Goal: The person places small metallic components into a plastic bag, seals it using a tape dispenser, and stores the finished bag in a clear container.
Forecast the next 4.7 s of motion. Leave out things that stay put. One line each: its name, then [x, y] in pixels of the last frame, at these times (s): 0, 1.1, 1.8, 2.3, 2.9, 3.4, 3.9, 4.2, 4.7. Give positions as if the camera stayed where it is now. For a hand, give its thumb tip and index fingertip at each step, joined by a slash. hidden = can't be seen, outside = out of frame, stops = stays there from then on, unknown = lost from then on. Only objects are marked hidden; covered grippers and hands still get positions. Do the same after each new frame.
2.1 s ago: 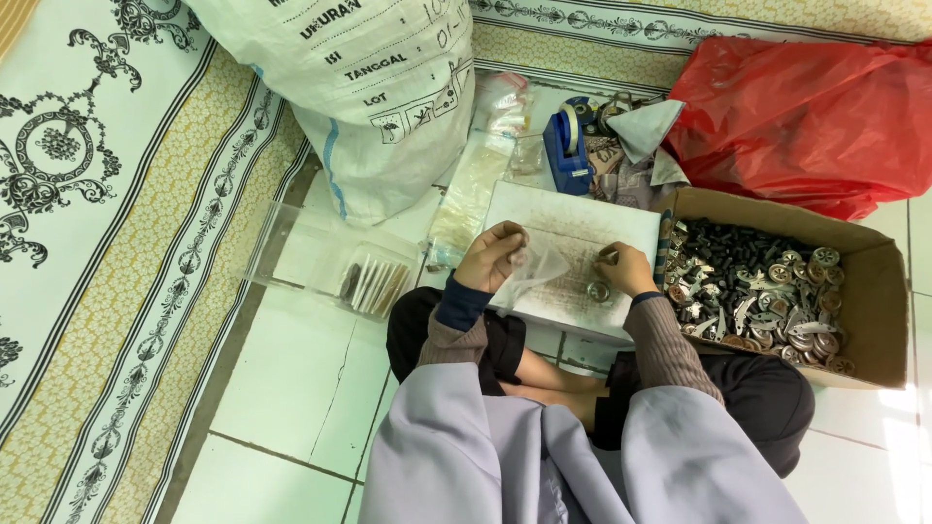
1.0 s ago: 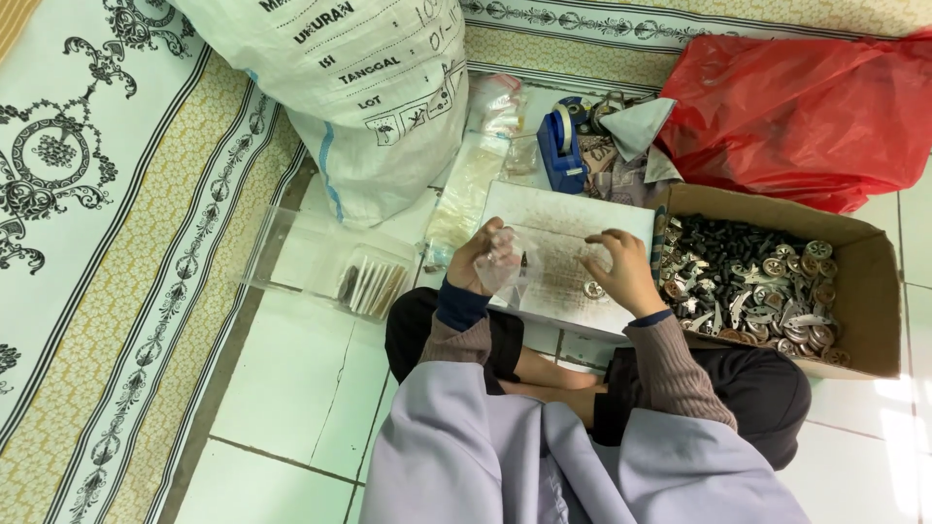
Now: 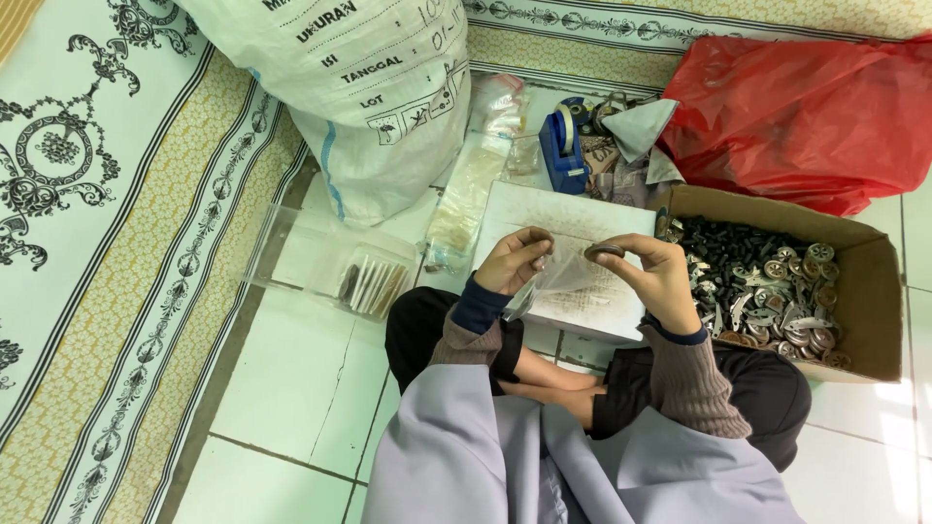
small clear plastic bag: [555, 272] [554, 285] [543, 291] [591, 256] [560, 249] [583, 253] [573, 264] [576, 275] [550, 255]
round metal disc: [606, 252] [569, 262] hidden hidden hidden hidden hidden hidden hidden
left hand: [547, 245]/[551, 237] [559, 245]/[566, 240] [530, 239]/[538, 239] [568, 259]/[584, 252] [588, 268]/[562, 283] [586, 295]/[575, 275] [572, 292]/[558, 303] [571, 308]/[551, 319] [548, 288]/[543, 286]
right hand: [590, 256]/[589, 247] [582, 260]/[570, 257] [542, 306]/[535, 280] [615, 259]/[620, 274] [582, 282]/[581, 286] [603, 302]/[591, 280] [581, 299]/[574, 280] [602, 266]/[592, 266] [620, 252]/[626, 245]

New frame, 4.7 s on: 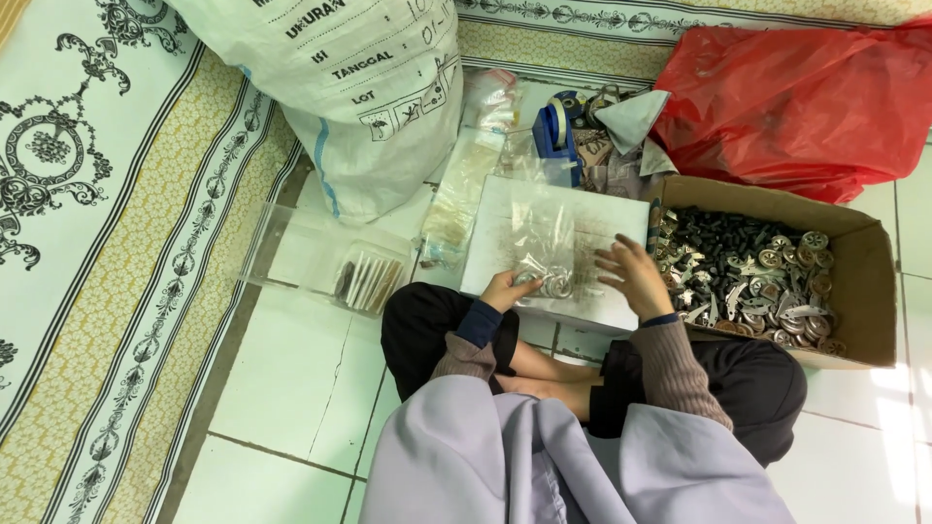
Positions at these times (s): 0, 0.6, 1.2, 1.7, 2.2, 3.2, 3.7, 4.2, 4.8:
small clear plastic bag: [543, 247] [554, 264] [559, 264] [559, 260] [561, 254] [562, 269] stops
left hand: [542, 281]/[537, 279] [540, 270]/[532, 267] [544, 286]/[543, 274] [549, 302]/[547, 274] [552, 280]/[553, 254] [552, 233]/[550, 203] [549, 226]/[543, 195] [550, 228]/[538, 195] [548, 226]/[557, 213]
right hand: [611, 242]/[618, 235] [568, 295]/[587, 255] [579, 285]/[584, 263] [552, 302]/[554, 275] [560, 295]/[563, 272] [564, 233]/[575, 208] [579, 213]/[603, 193] [596, 213]/[594, 210] [598, 219]/[596, 217]

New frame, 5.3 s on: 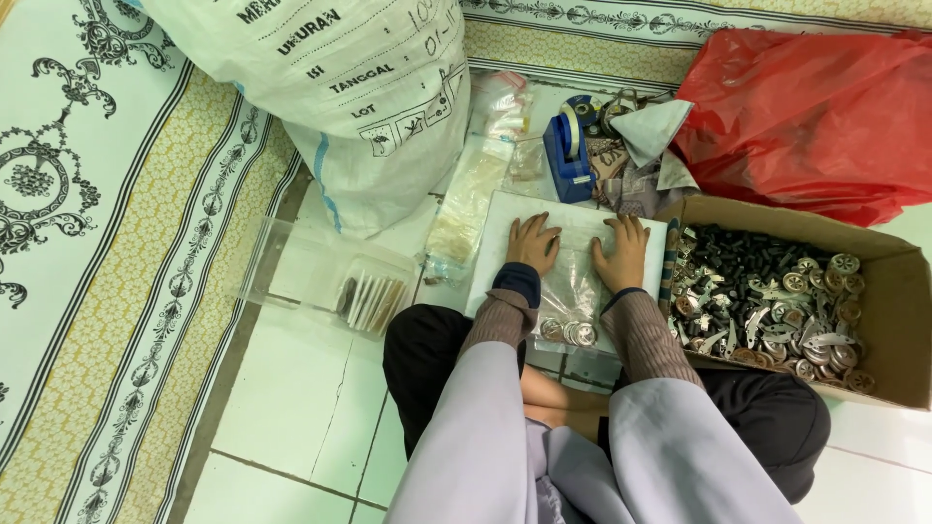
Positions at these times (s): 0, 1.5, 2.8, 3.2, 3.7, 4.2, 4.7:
right hand: [596, 238]/[606, 221] [594, 252]/[595, 240] [600, 249]/[598, 244] [594, 257]/[596, 254] [593, 259]/[593, 248] stops

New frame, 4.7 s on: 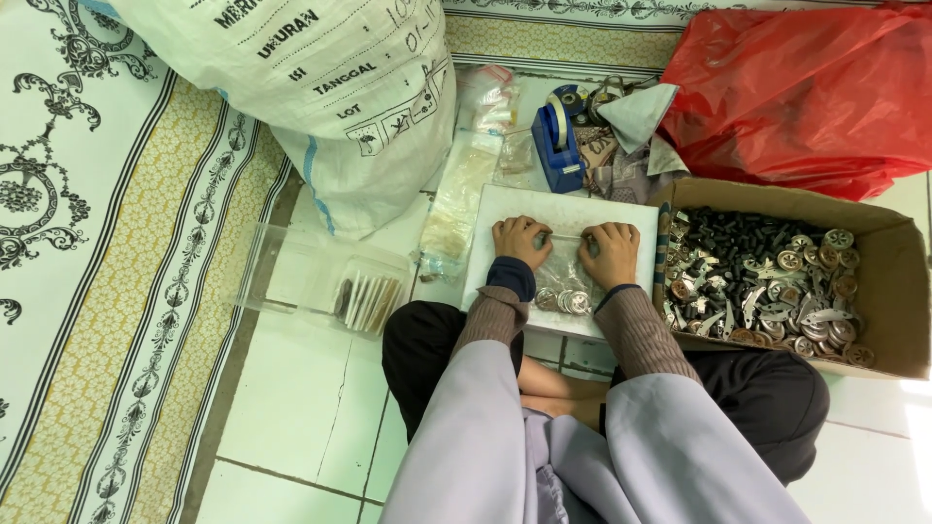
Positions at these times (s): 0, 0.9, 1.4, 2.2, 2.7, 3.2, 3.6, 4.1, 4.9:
small clear plastic bag: [562, 277] [561, 278] [561, 273] [561, 280] [561, 285] [561, 280] [563, 282] [562, 278] [589, 275]
left hand: [549, 239]/[546, 232] [545, 245]/[544, 241] [547, 243]/[546, 231] [544, 254]/[542, 237] [545, 265]/[540, 262] [541, 256]/[541, 251] [545, 262]/[538, 260] [547, 259]/[540, 253] [553, 260]/[551, 231]
right hand: [585, 244]/[585, 236] [587, 250]/[586, 243] [588, 252]/[585, 238] [583, 262]/[584, 248] [584, 272]/[585, 266] [587, 267]/[586, 259] [584, 272]/[585, 268] [579, 267]/[581, 259] [624, 261]/[623, 243]

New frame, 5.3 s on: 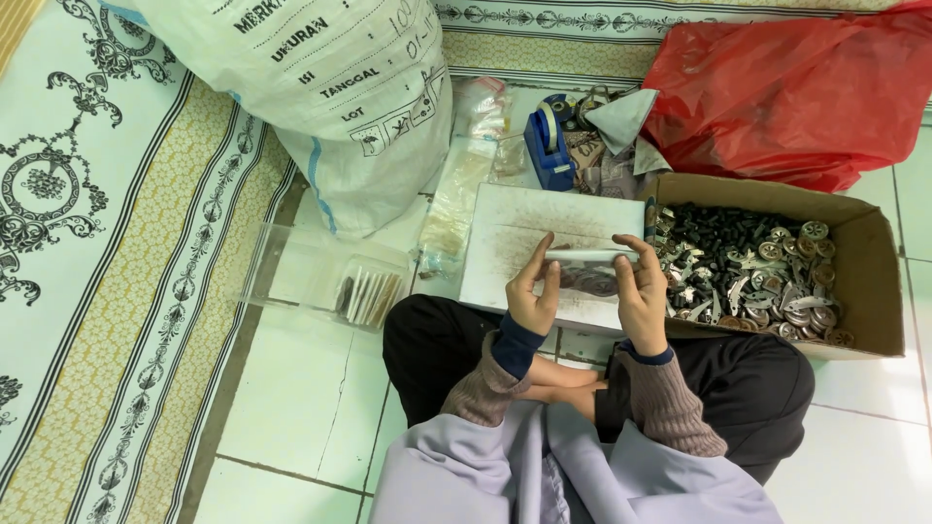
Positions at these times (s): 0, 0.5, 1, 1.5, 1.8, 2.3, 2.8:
small clear plastic bag: [588, 271] [583, 278] [555, 274] [517, 250] [499, 248] stops
left hand: [550, 264]/[548, 235] [551, 264]/[540, 237] [545, 265]/[546, 260] [515, 242]/[513, 242] [492, 235]/[494, 239] stops
right hand: [625, 256]/[616, 236] [623, 258]/[621, 237] [579, 253]/[574, 242] [530, 230]/[527, 224] [549, 180]/[552, 176] [565, 174]/[568, 178] [573, 170]/[576, 178]

